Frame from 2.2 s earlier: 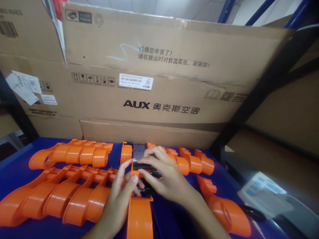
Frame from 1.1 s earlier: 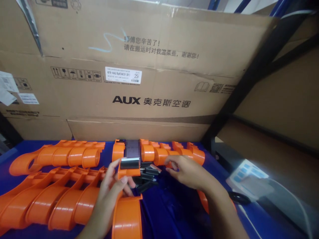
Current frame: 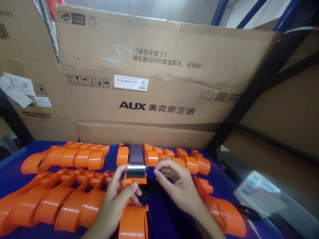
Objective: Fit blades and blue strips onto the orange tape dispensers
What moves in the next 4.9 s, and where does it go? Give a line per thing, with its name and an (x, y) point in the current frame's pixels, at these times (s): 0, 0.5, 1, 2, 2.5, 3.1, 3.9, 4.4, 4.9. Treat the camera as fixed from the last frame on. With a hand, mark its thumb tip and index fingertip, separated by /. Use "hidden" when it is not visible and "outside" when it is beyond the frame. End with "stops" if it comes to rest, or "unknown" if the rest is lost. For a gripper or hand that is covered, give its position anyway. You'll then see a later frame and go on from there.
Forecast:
orange tape dispenser: (134, 211) (132, 212) (135, 215) (135, 215) (133, 229) (118, 216) (114, 219) (117, 215) (130, 214)
small blue side cover: (154, 174) (150, 178) (149, 181) (149, 181) (144, 198) (100, 181) (92, 178) (99, 179) (122, 179)
left hand: (136, 179)/(132, 167) (135, 176)/(132, 166) (138, 181)/(135, 169) (138, 180)/(136, 171) (142, 207)/(145, 174) (94, 186)/(124, 172) (89, 182)/(118, 165) (96, 181)/(124, 168) (122, 180)/(135, 171)
right hand: (156, 170)/(158, 170) (151, 178)/(155, 183) (151, 184)/(157, 194) (145, 188)/(156, 194) (150, 190)/(146, 174) (143, 188)/(154, 197) outside/(127, 221) (137, 219)/(127, 211) (154, 170)/(158, 161)

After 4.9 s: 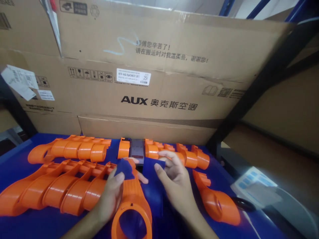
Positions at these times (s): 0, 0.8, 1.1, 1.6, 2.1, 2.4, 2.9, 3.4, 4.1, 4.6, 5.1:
orange tape dispenser: (132, 201) (134, 207) (144, 203) (146, 198) (147, 196) (144, 187) (141, 167) (140, 167) (146, 177) (108, 144) (111, 149)
small blue side cover: (124, 169) (136, 174) (136, 174) (132, 170) (131, 172) (130, 177) hidden hidden (162, 145) hidden hidden
blue strip: (154, 183) (161, 173) (148, 166) (146, 168) (148, 172) (152, 175) (145, 181) (145, 182) (162, 175) (118, 135) hidden
left hand: (124, 170)/(136, 163) (136, 174)/(142, 168) (136, 176)/(140, 164) (132, 173)/(134, 157) (131, 175)/(132, 156) (127, 178)/(127, 157) (133, 180)/(125, 158) (133, 183)/(125, 160) (141, 193)/(149, 165) (110, 152)/(116, 136) (114, 158)/(118, 140)
right hand: (155, 162)/(159, 154) (163, 156)/(156, 147) (151, 169)/(148, 155) (148, 174)/(146, 159) (147, 176)/(144, 161) (146, 182)/(147, 158) (143, 191)/(145, 164) (143, 193)/(147, 164) (172, 161)/(151, 155) (185, 156)/(157, 153) (186, 157)/(157, 154)

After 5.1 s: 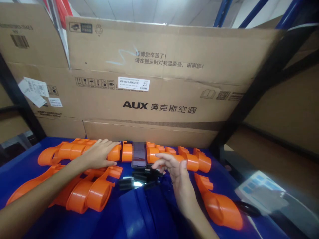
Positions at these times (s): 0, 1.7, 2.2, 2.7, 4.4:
orange tape dispenser: (101, 191) (101, 191) (101, 191) (101, 191) (139, 192)
right hand: (184, 158)/(157, 156) (172, 155)/(164, 157) (149, 169)/(147, 158) (143, 179)/(139, 171) (157, 158)/(152, 158)

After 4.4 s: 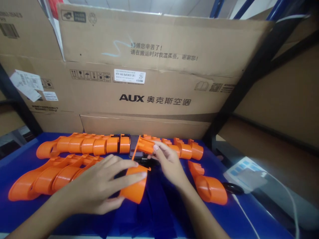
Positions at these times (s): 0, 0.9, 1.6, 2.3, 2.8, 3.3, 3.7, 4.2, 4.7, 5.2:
orange tape dispenser: (137, 174) hidden (124, 166) (124, 167) (130, 172) (131, 176) (130, 178) (135, 172) (131, 171) (134, 177)
metal blade: hidden hidden (145, 160) (151, 156) (152, 144) (154, 145) (153, 145) (147, 141) (147, 141) (143, 142)
right hand: (154, 146)/(149, 146) (148, 155)/(146, 154) (149, 160)/(145, 160) (151, 154)/(151, 157) (151, 145)/(148, 143) (152, 145)/(150, 144) (151, 147)/(148, 147) (159, 143)/(155, 141) (156, 146)/(152, 145) (155, 150)/(150, 152)

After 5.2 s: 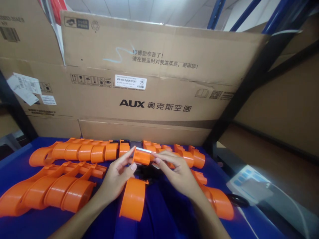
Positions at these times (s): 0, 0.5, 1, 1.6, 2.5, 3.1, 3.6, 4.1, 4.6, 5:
orange tape dispenser: (134, 189) (127, 182) (127, 183) (133, 187) (135, 194) (131, 194) (131, 200) stops
metal blade: (144, 150) (134, 145) (135, 145) (140, 148) (143, 152) (136, 150) (135, 155) stops
black roller: hidden (158, 174) (160, 175) (151, 160) (142, 156) (136, 155) (135, 160) stops
small blue side cover: hidden hidden hidden hidden hidden hidden (157, 160) (148, 162) (148, 164) (146, 165)
left hand: (136, 162)/(134, 147) (125, 154)/(124, 145) (126, 155)/(124, 145) (133, 160)/(132, 147) (137, 165)/(134, 150) (134, 167)/(130, 150) (138, 165)/(137, 158) (137, 163)/(138, 155) stops
right hand: (156, 159)/(151, 160) (161, 174)/(153, 171) (164, 178)/(155, 173) (154, 166)/(147, 154) (156, 161)/(152, 151) (168, 177)/(163, 175) (161, 159)/(163, 158) (148, 165)/(151, 162) (146, 166)/(151, 172) (147, 171)/(143, 170)

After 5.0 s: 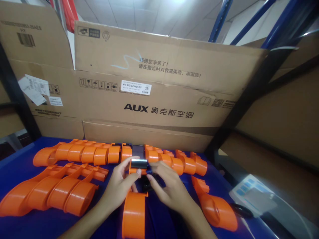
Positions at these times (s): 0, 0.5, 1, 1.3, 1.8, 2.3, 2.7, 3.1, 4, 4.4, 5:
orange tape dispenser: (134, 204) (135, 203) (137, 207) (134, 207) (133, 208) (123, 187) (120, 183) (121, 185) (127, 189) (131, 191) (136, 193)
small blue side cover: (150, 169) (148, 169) (153, 175) (147, 169) (146, 170) (127, 156) (116, 148) (117, 148) (125, 154) (128, 156) (132, 159)
blue strip: hidden hidden hidden hidden hidden hidden hidden hidden (149, 166) (149, 168) (155, 158)
left hand: (142, 168)/(140, 158) (142, 167)/(141, 159) (148, 177)/(145, 156) (147, 167)/(150, 164) (147, 168)/(150, 165) (121, 148)/(128, 151) (118, 146)/(122, 150) (118, 146)/(125, 148) (125, 151)/(135, 157) unknown
right hand: (150, 176)/(146, 175) (149, 174)/(147, 175) (157, 167)/(152, 159) (149, 165)/(155, 165) (147, 166)/(150, 166) (154, 179)/(153, 171) (136, 189)/(143, 180) (139, 186)/(137, 179) (161, 162)/(159, 163) (157, 160)/(155, 159) (160, 162)/(158, 157)

